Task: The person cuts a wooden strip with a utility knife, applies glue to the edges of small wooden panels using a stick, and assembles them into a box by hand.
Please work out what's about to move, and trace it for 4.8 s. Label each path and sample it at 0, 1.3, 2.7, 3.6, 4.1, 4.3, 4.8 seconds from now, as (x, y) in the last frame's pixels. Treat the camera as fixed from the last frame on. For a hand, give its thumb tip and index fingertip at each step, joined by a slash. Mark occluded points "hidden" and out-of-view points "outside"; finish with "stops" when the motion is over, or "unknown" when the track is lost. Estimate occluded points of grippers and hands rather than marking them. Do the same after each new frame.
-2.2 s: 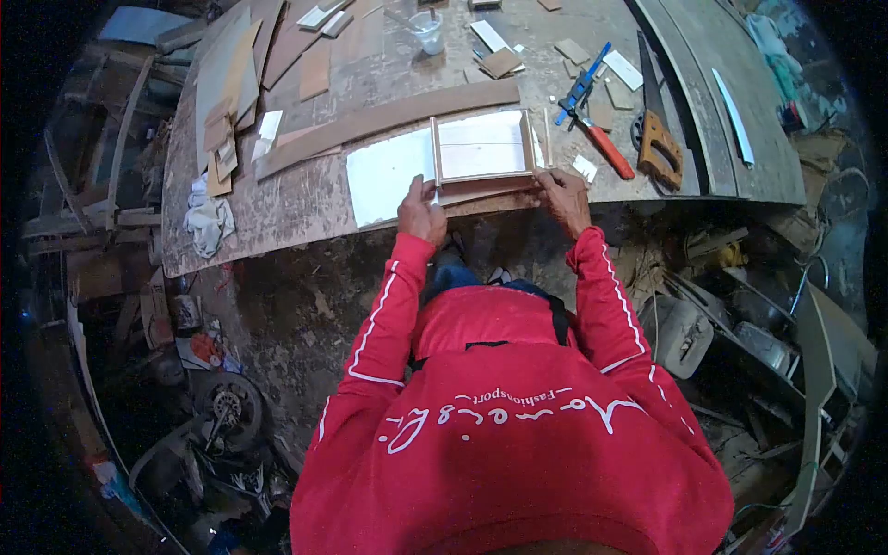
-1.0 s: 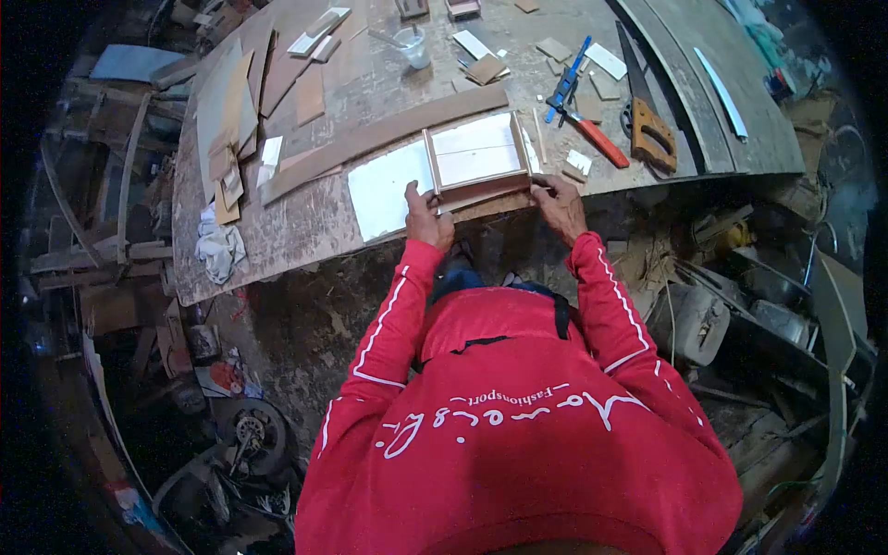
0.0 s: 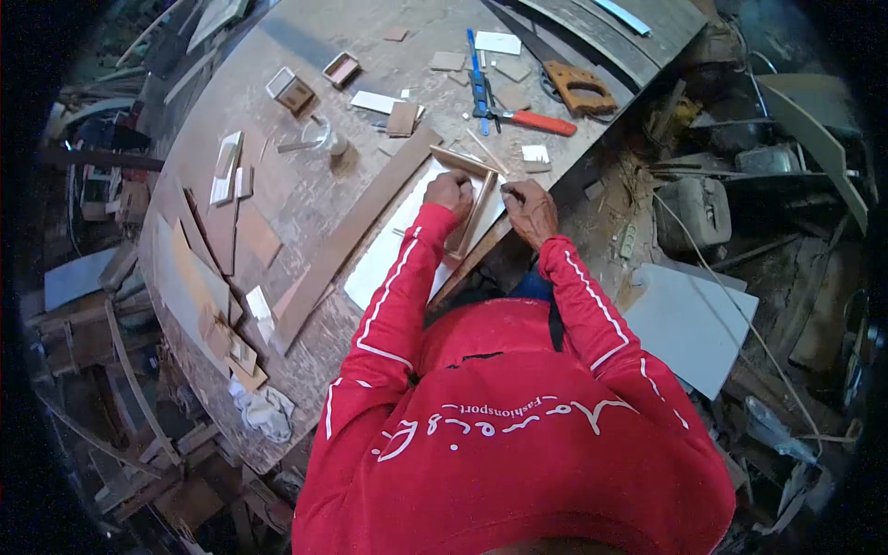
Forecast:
left hand: (470, 184)/(466, 181) (480, 185)/(465, 176) (493, 187)/(480, 193) (493, 190)/(482, 185) (487, 183)/(469, 173) (432, 214)/(420, 201) (445, 264)/(417, 249)
right hand: (509, 197)/(509, 189) (502, 187)/(507, 176) (498, 169)/(509, 180) (475, 254)/(512, 167) (518, 190)/(531, 154) (513, 170)/(510, 156) (505, 176)/(501, 174)

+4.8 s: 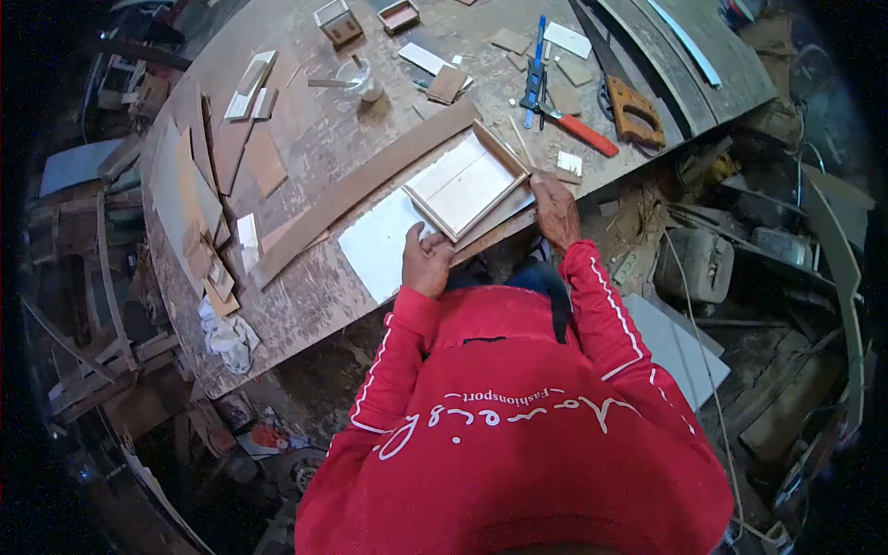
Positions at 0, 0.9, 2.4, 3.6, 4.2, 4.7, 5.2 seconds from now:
shallow wooden box with white bottom: (468, 182) (459, 179) (459, 178) (448, 188) stops
left hand: (448, 247)/(424, 222) (438, 233)/(424, 212) (431, 225)/(428, 218) (405, 197)/(407, 181) stops
right hand: (536, 179)/(531, 174) (525, 204)/(521, 175) (524, 186)/(524, 181) (516, 185)/(544, 155) (434, 232)/(425, 214) (436, 232)/(427, 216) (435, 229)/(431, 218)

